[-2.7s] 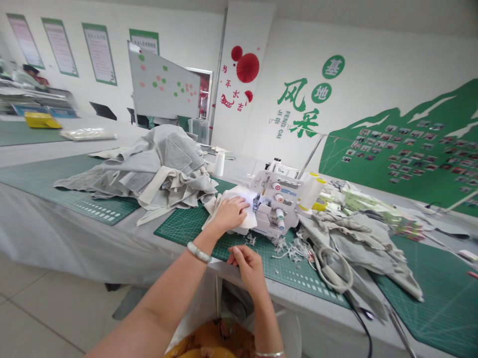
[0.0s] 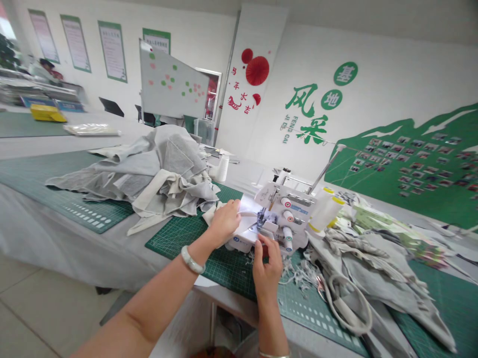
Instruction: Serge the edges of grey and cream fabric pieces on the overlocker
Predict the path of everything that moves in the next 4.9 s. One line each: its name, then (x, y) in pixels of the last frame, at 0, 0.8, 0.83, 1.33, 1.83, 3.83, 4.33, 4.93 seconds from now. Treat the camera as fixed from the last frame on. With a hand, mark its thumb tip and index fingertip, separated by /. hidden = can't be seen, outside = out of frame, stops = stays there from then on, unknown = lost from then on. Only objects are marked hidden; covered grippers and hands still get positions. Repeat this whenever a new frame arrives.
cream fabric piece: (213, 212) (219, 208) (220, 207) (221, 207) (226, 208) (186, 158) (181, 163) (181, 163)
left hand: (236, 212)/(239, 211) (236, 217)/(244, 217) (236, 217)/(244, 217) (235, 217)/(240, 219) (242, 221)/(243, 220) (184, 160)/(183, 155) (208, 216)/(214, 212) (215, 253)/(224, 244)

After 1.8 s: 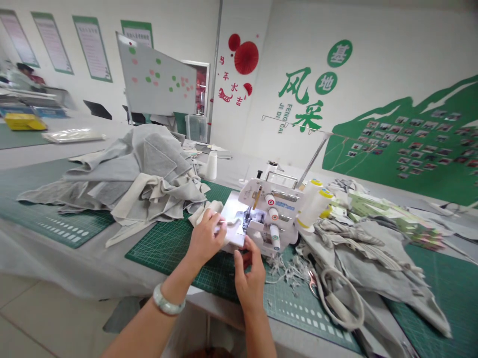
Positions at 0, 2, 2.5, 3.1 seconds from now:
cream fabric piece: (205, 212) (163, 160) (158, 165) (158, 165)
left hand: (223, 223)/(225, 222) (162, 162)/(160, 157) (191, 220)/(198, 214) (198, 258)/(208, 247)

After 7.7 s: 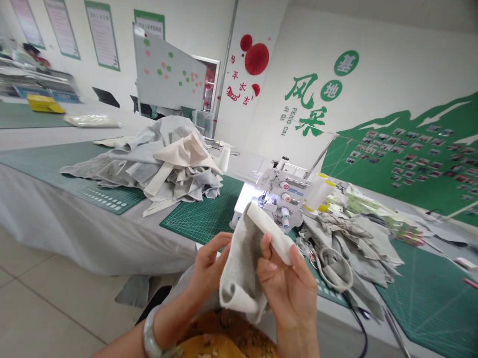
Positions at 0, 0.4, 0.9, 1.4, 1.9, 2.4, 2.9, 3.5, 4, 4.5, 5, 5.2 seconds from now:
light grey fabric piece: (246, 261) (252, 252) (259, 246) (237, 310) (238, 295) (234, 308) (232, 300) (230, 264) (209, 242) (205, 237) (197, 234) (197, 231)
left hand: (237, 250)/(243, 241) (245, 259)/(244, 250) (225, 201)/(226, 198) (269, 234)/(273, 240) (235, 229)/(238, 231) (246, 257)/(250, 249) (239, 233)/(222, 255) (144, 221)/(151, 217) (224, 203)/(233, 195) (253, 207)/(256, 208) (258, 223)/(265, 216) (256, 225)/(264, 213)
right hand: (291, 244)/(285, 237) (315, 250)/(299, 240) (336, 258)/(325, 245) (273, 243)/(268, 241) (281, 239)/(277, 242) (282, 238)/(278, 236) (280, 244)/(279, 235) (299, 239)/(299, 238) (259, 210)/(257, 210) (260, 209)/(267, 215) (261, 209)/(264, 213) (265, 209)/(264, 213)

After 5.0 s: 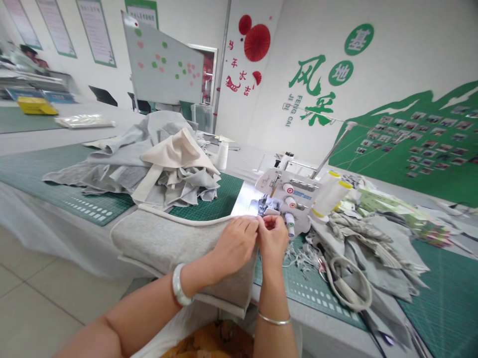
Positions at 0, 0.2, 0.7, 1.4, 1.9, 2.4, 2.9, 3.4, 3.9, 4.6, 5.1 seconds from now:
light grey fabric piece: (183, 251) (183, 247) (182, 242) (181, 244) (179, 242) (179, 238) (178, 241) (178, 240) (178, 240) (175, 238) (173, 234)
left hand: (256, 236)/(264, 226) (254, 237)/(262, 222) (254, 238)/(265, 227) (252, 245)/(264, 226) (251, 239)/(264, 225) (247, 234)/(264, 223) (249, 235)/(264, 224) (249, 235)/(265, 224) (249, 237)/(264, 224) (250, 235)/(264, 221) (252, 218)/(259, 218)
right hand: (260, 217)/(263, 221) (263, 218)/(263, 221) (263, 224)/(258, 218) (263, 228)/(259, 219) (260, 228)/(259, 219) (260, 229)/(259, 222) (258, 231)/(262, 221) (256, 232)/(261, 221) (255, 233)/(261, 222) (257, 233)/(260, 221) (259, 235)/(259, 222)

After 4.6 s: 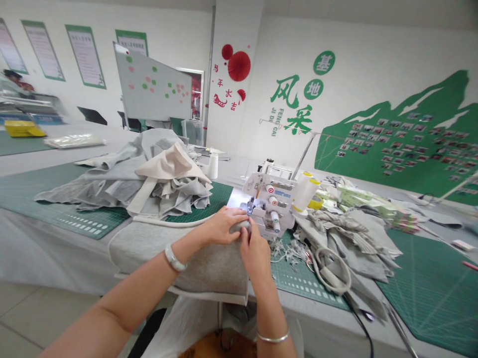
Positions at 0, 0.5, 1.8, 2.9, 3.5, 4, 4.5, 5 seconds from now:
light grey fabric piece: (172, 241) (170, 238) (172, 234) (170, 234) (169, 232) stops
left hand: (240, 233)/(251, 219) (241, 217)/(247, 218) (244, 212)/(246, 215) (243, 219)/(245, 218) (239, 216)/(246, 211) (237, 213)/(246, 207) (242, 220)/(245, 211) (241, 216)/(245, 209)
right hand: (246, 230)/(249, 220) (248, 232)/(248, 221) (238, 236)/(237, 220) (227, 254)/(226, 254) (233, 265)/(229, 266) (226, 257)/(220, 258) (231, 255)/(219, 246) (232, 248)/(225, 249)

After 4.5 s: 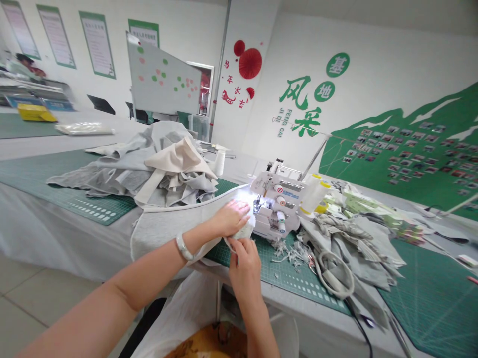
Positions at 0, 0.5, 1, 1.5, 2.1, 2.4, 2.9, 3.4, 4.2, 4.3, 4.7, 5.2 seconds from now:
left hand: (250, 217)/(253, 209) (249, 213)/(252, 206) (249, 211)/(251, 203) (248, 207)/(250, 202) (252, 213)/(254, 208) (250, 211)/(254, 206) (249, 211)/(252, 202) (247, 209)/(250, 198) (246, 207)/(251, 197) (246, 206)/(250, 196) (240, 212)/(246, 208) (230, 228)/(240, 228)
right hand: (238, 251)/(227, 241) (239, 243)/(232, 244) (242, 238)/(236, 240) (242, 229)/(236, 234) (245, 225)/(239, 226) (245, 227)/(240, 224) (246, 232)/(243, 222) (242, 229)/(243, 217) (241, 230)/(243, 215) (241, 230)/(243, 214) (242, 227)/(245, 213) (244, 229)/(241, 213)

